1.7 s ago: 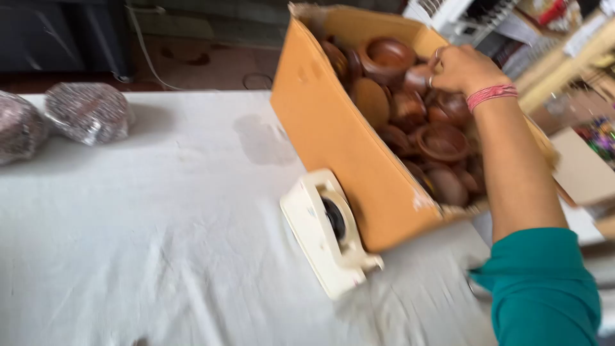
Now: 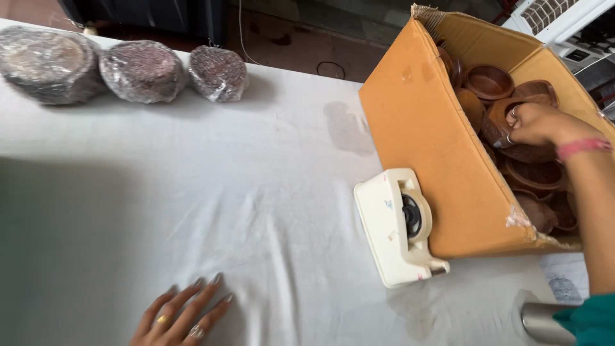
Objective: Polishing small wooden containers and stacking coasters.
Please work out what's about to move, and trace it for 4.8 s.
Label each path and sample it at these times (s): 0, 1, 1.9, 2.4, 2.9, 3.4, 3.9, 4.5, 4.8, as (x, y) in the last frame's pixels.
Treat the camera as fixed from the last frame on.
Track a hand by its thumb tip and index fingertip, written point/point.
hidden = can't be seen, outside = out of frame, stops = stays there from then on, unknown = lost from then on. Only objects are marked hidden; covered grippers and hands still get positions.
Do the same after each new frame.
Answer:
carved octagonal wooden bowl: (517, 130) (231, 289) (219, 293) (228, 277) (220, 271) (221, 296) (213, 294) (221, 295) (220, 291)
white polishing cloth: hidden outside outside (244, 290) (228, 282) (230, 309) (213, 326) (214, 336) outside
left hand: (220, 327)/(223, 296) (196, 285)/(190, 241) (235, 312)/(237, 294) (195, 258)/(186, 239) (166, 264)/(209, 234) (165, 263)/(237, 255) (155, 264)/(234, 250) (168, 264)/(237, 252) (166, 266)/(237, 250)
right hand: (513, 136)/(518, 126) (272, 334)/(245, 319) outside/(287, 310) (229, 341)/(239, 289) (208, 345)/(208, 313) outside outside/(209, 320) outside/(209, 324) outside/(221, 330)

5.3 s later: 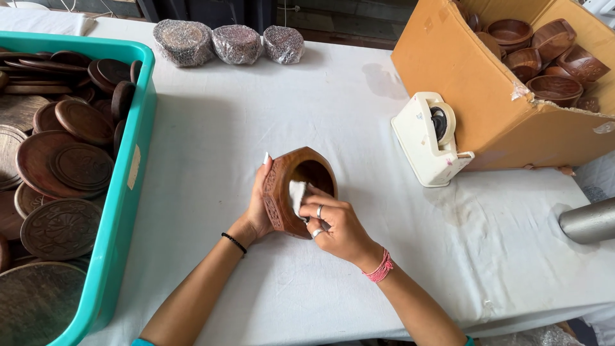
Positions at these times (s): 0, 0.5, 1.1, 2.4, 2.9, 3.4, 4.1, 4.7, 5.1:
carved octagonal wooden bowl: (299, 191) (300, 195) (305, 197) (326, 202) (318, 210) (324, 195) (326, 192) (327, 189) (318, 194)
white polishing cloth: (299, 197) (314, 194) (325, 177) (350, 184) (340, 177) (347, 176) (350, 169) (354, 170) (341, 183)
left hand: (265, 159)/(307, 167) (270, 160)/(312, 168) (277, 168)/(314, 168) (317, 220)/(315, 160) (315, 211)/(322, 163) (333, 228)/(330, 157) (332, 217)/(331, 157) (328, 216)/(333, 163) (326, 217)/(329, 165)
right hand: (310, 216)/(300, 214) (317, 206)/(319, 195) (329, 180)/(333, 166) (342, 182)/(344, 163) (334, 182)/(341, 164) (339, 177)/(351, 168) (346, 179)/(353, 162) (343, 179)/(354, 161) (335, 186)/(344, 169)

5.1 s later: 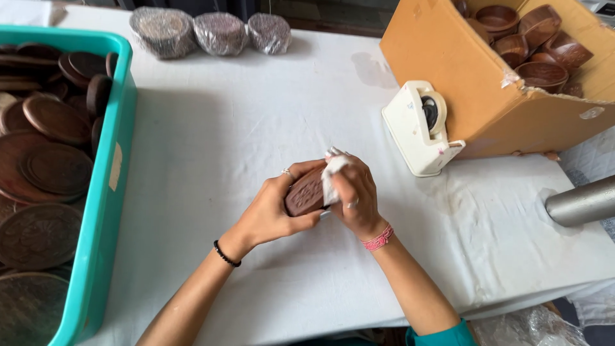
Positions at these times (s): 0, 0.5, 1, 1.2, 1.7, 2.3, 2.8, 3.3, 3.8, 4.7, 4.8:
carved octagonal wooden bowl: (309, 191) (312, 186) (318, 183) (310, 196) (309, 199) (314, 188) (316, 185) (289, 173) (299, 178) stops
white polishing cloth: (332, 180) (342, 168) (348, 167) (328, 185) (326, 189) (340, 170) (346, 167) (345, 158) (301, 163) (306, 172) (307, 172)
left hand: (318, 214)/(320, 162) (319, 212)/(317, 160) (317, 213)/(314, 161) (313, 217)/(318, 167) (314, 217)/(318, 166) (312, 209)/(316, 163) (314, 208)/(318, 161) (274, 169)/(267, 155) (287, 171)/(281, 157) (285, 172)/(282, 163) (285, 170)/(281, 164)
right hand: (326, 182)/(335, 166) (336, 177)/(340, 155) (340, 177)/(340, 154) (322, 178)/(336, 160) (327, 179)/(335, 164) (329, 178)/(335, 156) (332, 177)/(340, 155) (347, 170)/(348, 154) (290, 215)/(299, 192) (291, 221)/(296, 189) (294, 213)/(306, 186)

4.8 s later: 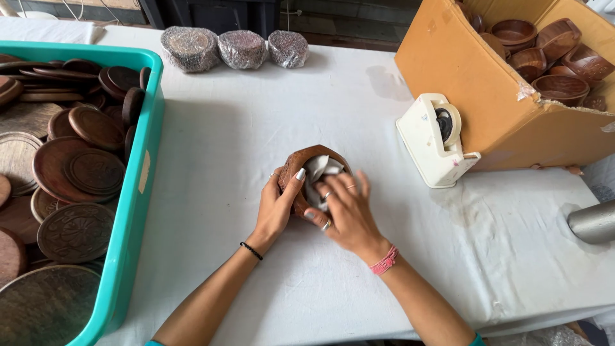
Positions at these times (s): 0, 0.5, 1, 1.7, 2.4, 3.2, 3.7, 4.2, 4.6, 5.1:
carved octagonal wooden bowl: (316, 183) (318, 180) (324, 185) (324, 181) (342, 212) (329, 173) (330, 181) (338, 190) (338, 193) (341, 196)
white polishing cloth: (321, 176) (328, 172) (338, 175) (340, 190) (334, 187) (325, 184) (343, 183) (355, 174) (344, 182) (343, 181)
left hand: (300, 173)/(297, 169) (303, 177)/(300, 165) (309, 180)/(306, 169) (307, 178)/(302, 168) (332, 225)/(314, 179) (324, 206)/(305, 159) (332, 222)/(316, 167) (337, 222)/(324, 174) (337, 222)/(331, 182) (337, 223)/(328, 179)
right hand: (308, 215)/(320, 189) (305, 212)/(323, 191) (331, 198)/(332, 190) (299, 218)/(333, 205) (362, 185)/(369, 202) (328, 202)/(328, 175) (330, 203)/(328, 169) (362, 182)/(355, 154) (337, 202)/(338, 167) (331, 205)/(327, 170)

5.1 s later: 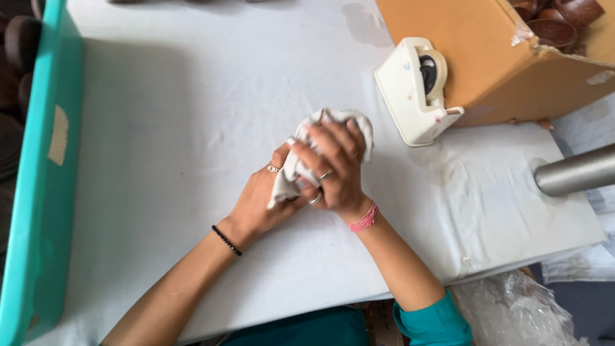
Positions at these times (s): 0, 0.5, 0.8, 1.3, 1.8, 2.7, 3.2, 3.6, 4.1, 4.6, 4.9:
carved octagonal wooden bowl: (312, 168) (315, 169) (321, 156) (315, 161) (318, 166) (328, 167) (312, 169) (310, 169) (308, 161) (296, 160) (279, 159)
white polishing cloth: (315, 154) (315, 158) (360, 135) (341, 149) (330, 159) (374, 146) (329, 156) (329, 160) (351, 140) (331, 142) (282, 142)
left hand: (309, 198)/(298, 150) (308, 198)/(305, 157) (316, 194)/(297, 148) (315, 195)/(300, 148) (315, 198)/(305, 154) (320, 204)/(307, 166) (314, 194)/(300, 152) (313, 196)/(301, 161) (306, 192)/(292, 152) (297, 184)/(280, 153) (284, 179)/(268, 152)
right hand: (302, 182)/(296, 141) (297, 181)/(298, 142) (365, 147)/(344, 110) (337, 163)/(333, 123) (325, 176)/(324, 140) (386, 142)/(361, 130) (331, 161)/(326, 132) (307, 183)/(312, 140) (358, 137)/(348, 126) (342, 138)/(314, 125) (263, 162)/(268, 127)

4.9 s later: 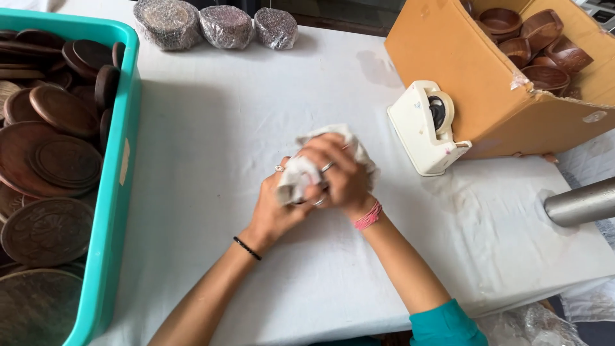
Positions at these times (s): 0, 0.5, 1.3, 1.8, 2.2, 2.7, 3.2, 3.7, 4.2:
carved octagonal wooden bowl: (312, 178) (314, 179) (316, 172) (302, 161) (296, 161) (305, 160) (311, 162) stops
white polishing cloth: (322, 161) (333, 169) (345, 147) (332, 150) (317, 159) (334, 156) (337, 152) (336, 150) (330, 150)
left hand: (316, 195)/(303, 171) (314, 196)/(307, 168) (319, 192)/(309, 162) (292, 159)/(291, 152) (262, 155)/(280, 160) (279, 158)/(289, 154) (292, 161)/(301, 155) (288, 159)/(295, 169) (287, 162)/(290, 168)
right hand: (307, 177)/(308, 149) (347, 157)/(335, 149) (341, 174)/(334, 134) (312, 182)/(317, 139) (301, 184)/(305, 140) (312, 173)/(319, 135) (318, 167)/(330, 134) (322, 161)/(328, 130) (324, 167)/(330, 136)

